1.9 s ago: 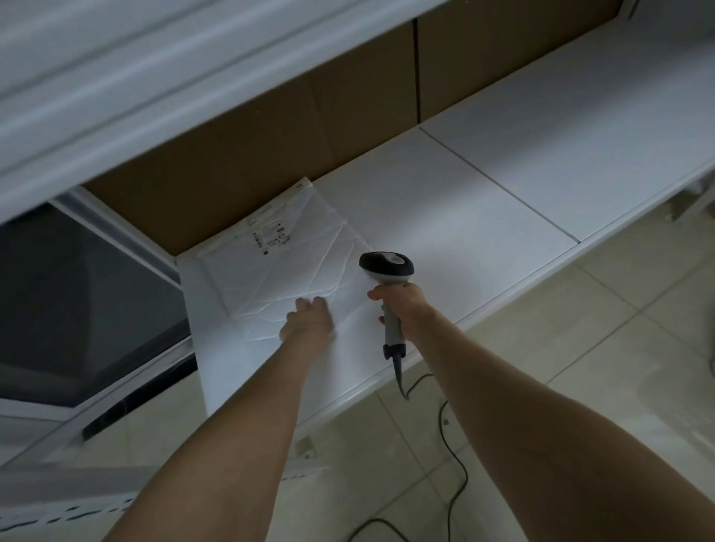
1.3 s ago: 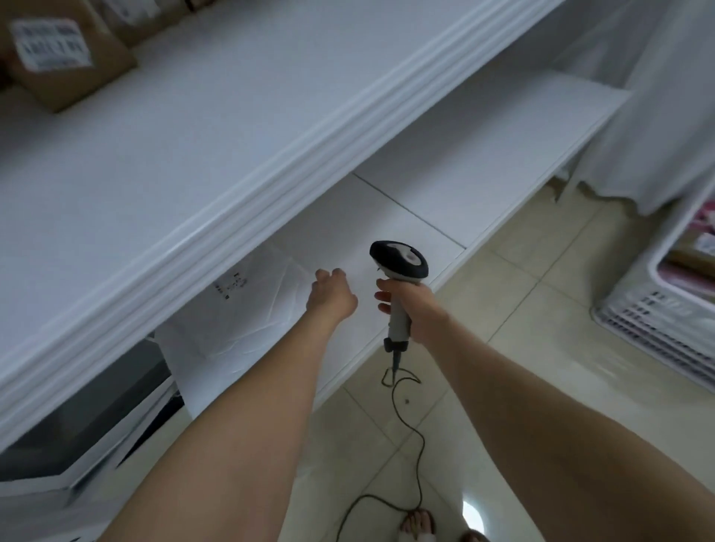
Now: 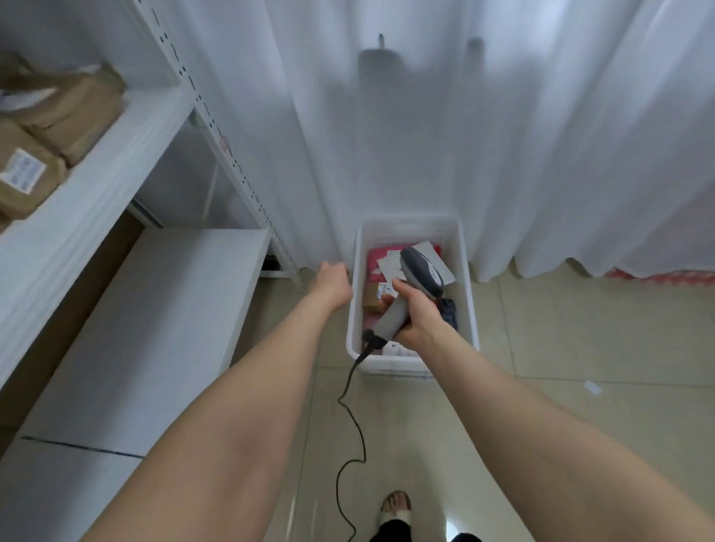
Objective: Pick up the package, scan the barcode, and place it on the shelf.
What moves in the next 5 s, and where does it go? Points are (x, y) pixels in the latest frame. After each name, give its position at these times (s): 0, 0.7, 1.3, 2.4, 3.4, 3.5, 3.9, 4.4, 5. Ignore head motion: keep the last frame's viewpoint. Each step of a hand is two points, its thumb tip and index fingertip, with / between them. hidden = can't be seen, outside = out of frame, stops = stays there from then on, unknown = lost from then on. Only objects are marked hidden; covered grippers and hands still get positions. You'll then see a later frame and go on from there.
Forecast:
handheld barcode scanner: (407, 297) (451, 266) (429, 282) (444, 199) (484, 140) (468, 138) (416, 140) (409, 138) (394, 157)
white padded mailer with yellowish flap: (416, 266) (416, 266) (416, 269) (403, 148) (387, 132) (376, 134) (342, 148) (337, 152) (292, 184)
left hand: (341, 284)/(344, 272) (416, 269)/(408, 264) (405, 286)/(391, 289) (395, 146)/(398, 137) (351, 131)/(329, 139) (337, 133)/(320, 135) (306, 144)/(282, 153) (299, 146)/(266, 160) (233, 172)/(232, 175)
right hand: (386, 282)/(386, 287) (439, 256)/(435, 265) (420, 275)/(421, 282) (424, 192)/(427, 197) (453, 128)/(458, 131) (438, 129)/(442, 133) (388, 148)/(385, 144) (378, 144)/(382, 142) (360, 153)/(372, 157)

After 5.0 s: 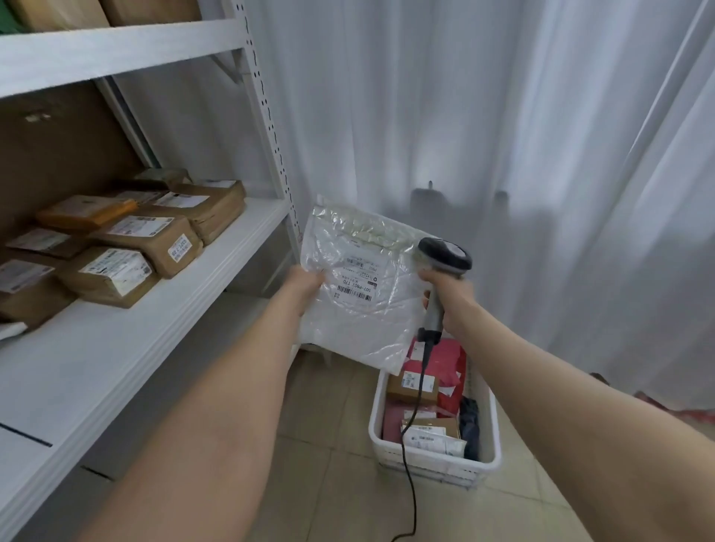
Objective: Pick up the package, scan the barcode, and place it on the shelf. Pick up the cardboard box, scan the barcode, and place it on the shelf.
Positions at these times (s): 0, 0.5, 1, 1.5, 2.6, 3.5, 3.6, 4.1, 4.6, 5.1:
handheld barcode scanner: (439, 279) (383, 297) (384, 323) (371, 385) outside outside outside (134, 525) (318, 447) (455, 392)
white padded mailer with yellowish flap: (363, 285) (310, 330) (303, 299) (279, 398) outside outside outside outside stops
left hand: (327, 273)/(323, 273) (297, 286)/(310, 296) (286, 330)/(244, 362) (242, 439)/(242, 416) outside unknown
right hand: (417, 274)/(424, 277) (363, 304)/(370, 298) (364, 322)/(365, 316) (347, 387)/(357, 382) outside outside outside (113, 531)/(116, 532) (300, 435)/(301, 445) (442, 374)/(434, 386)

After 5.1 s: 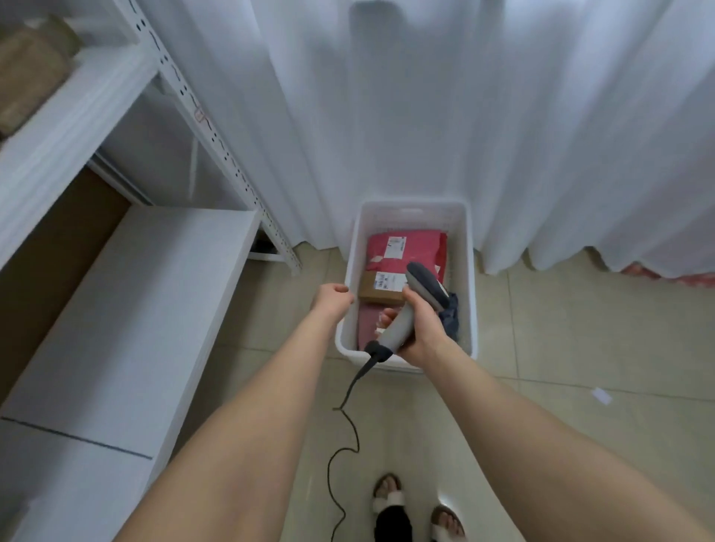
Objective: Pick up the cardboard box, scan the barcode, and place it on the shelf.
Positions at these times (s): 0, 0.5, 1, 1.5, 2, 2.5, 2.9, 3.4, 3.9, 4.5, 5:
handheld barcode scanner: (413, 307) (436, 279) (424, 271) (421, 274) (426, 207) (431, 127) (435, 70) (408, 38) (258, 28) outside outside
flat cardboard box with blue-marked label: (384, 286) (384, 286) (387, 286) (389, 286) (385, 205) (358, 122) (336, 86) (307, 68) (130, 40) outside outside
left hand: (352, 298)/(348, 290) (389, 270)/(383, 268) (399, 281)/(392, 288) (397, 289)/(392, 291) (379, 205)/(367, 205) (352, 137)/(325, 121) (325, 109)/(293, 88) (294, 99)/(267, 78) (122, 78)/(133, 94) outside outside
right hand: (396, 287)/(387, 302) (425, 261)/(416, 276) (415, 261)/(418, 273) (411, 270)/(415, 276) (408, 200)/(413, 206) (407, 118)/(409, 125) (403, 65)/(408, 73) (376, 39)/(378, 48) (210, 22)/(223, 28) outside outside

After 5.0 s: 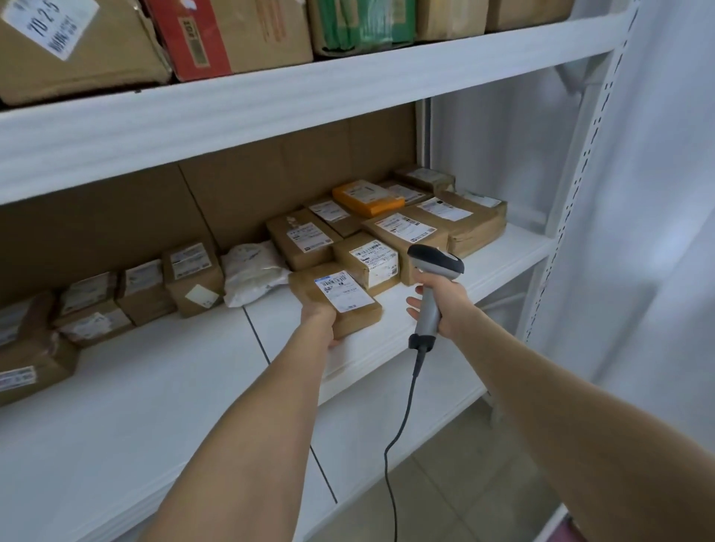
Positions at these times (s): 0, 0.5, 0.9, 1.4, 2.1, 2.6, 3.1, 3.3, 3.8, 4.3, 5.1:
handheld barcode scanner: (432, 287) (447, 281) (578, 315) outside outside outside outside outside outside outside outside
small cardboard box with 4001 sticker: (605, 541) (605, 541) (605, 541) (605, 541) (605, 541) (606, 540) (611, 538) (643, 525) outside outside outside
left hand: (322, 306)/(325, 302) (347, 268)/(335, 270) (514, 272)/(483, 262) outside/(712, 384) outside/(670, 533) outside outside (647, 541)/(641, 533) outside/(702, 441) outside outside
right hand: (409, 280)/(418, 282) (423, 270)/(431, 274) (554, 295)/(553, 304) outside outside outside outside outside outside outside outside

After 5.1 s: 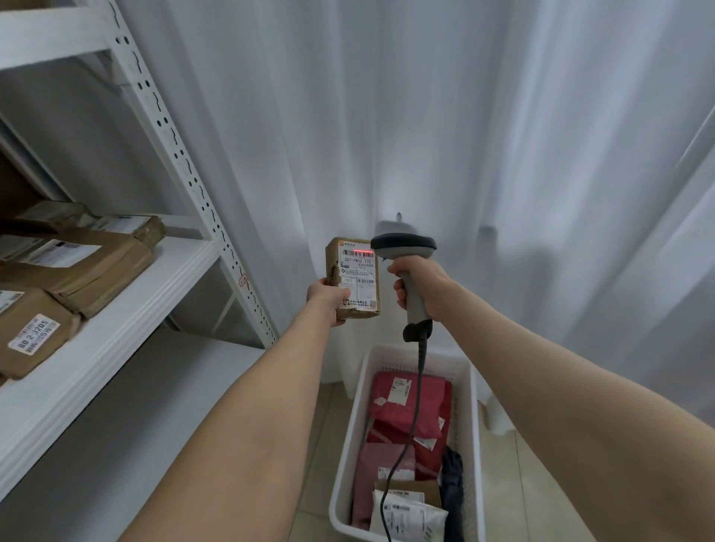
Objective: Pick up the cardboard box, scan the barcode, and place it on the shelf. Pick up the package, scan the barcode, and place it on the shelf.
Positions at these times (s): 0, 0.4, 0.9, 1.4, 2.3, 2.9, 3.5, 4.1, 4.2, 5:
handheld barcode scanner: (409, 274) (407, 273) (386, 292) (221, 401) outside outside (204, 408) (459, 415) (463, 409) (446, 417)
small cardboard box with 4001 sticker: (353, 277) (351, 275) (325, 293) (88, 436) outside outside outside hidden hidden hidden
left hand: (348, 296)/(345, 283) (346, 295)/(343, 282) (322, 313)/(315, 297) (103, 434)/(105, 421) outside outside (102, 401)/(89, 383) (380, 394)/(365, 378) (390, 393)/(376, 377) (415, 417)/(406, 423)
right hand: (390, 276)/(391, 276) (387, 274)/(389, 275) (365, 293)/(368, 295) (165, 412)/(179, 407) outside outside (161, 400)/(178, 401) (437, 396)/(434, 405) (443, 391)/(439, 399) (435, 404)/(437, 413)

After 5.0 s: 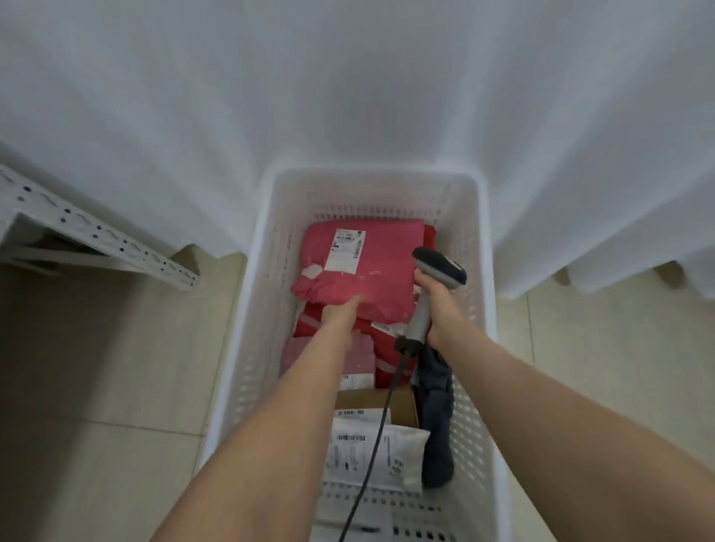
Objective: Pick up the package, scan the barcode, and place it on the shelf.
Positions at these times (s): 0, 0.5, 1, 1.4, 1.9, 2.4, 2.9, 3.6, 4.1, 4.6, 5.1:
handheld barcode scanner: (430, 292) (414, 290) (454, 243) hidden hidden hidden hidden hidden hidden hidden hidden
bright pink poly mailer: (360, 264) (356, 259) (359, 192) (364, 66) outside hidden hidden hidden hidden hidden hidden
left hand: (368, 297)/(353, 307) (372, 276)/(361, 288) (363, 227)/(355, 219) unknown
right hand: (408, 270)/(412, 284) (393, 275)/(400, 282) (410, 219)/(406, 227) outside unknown

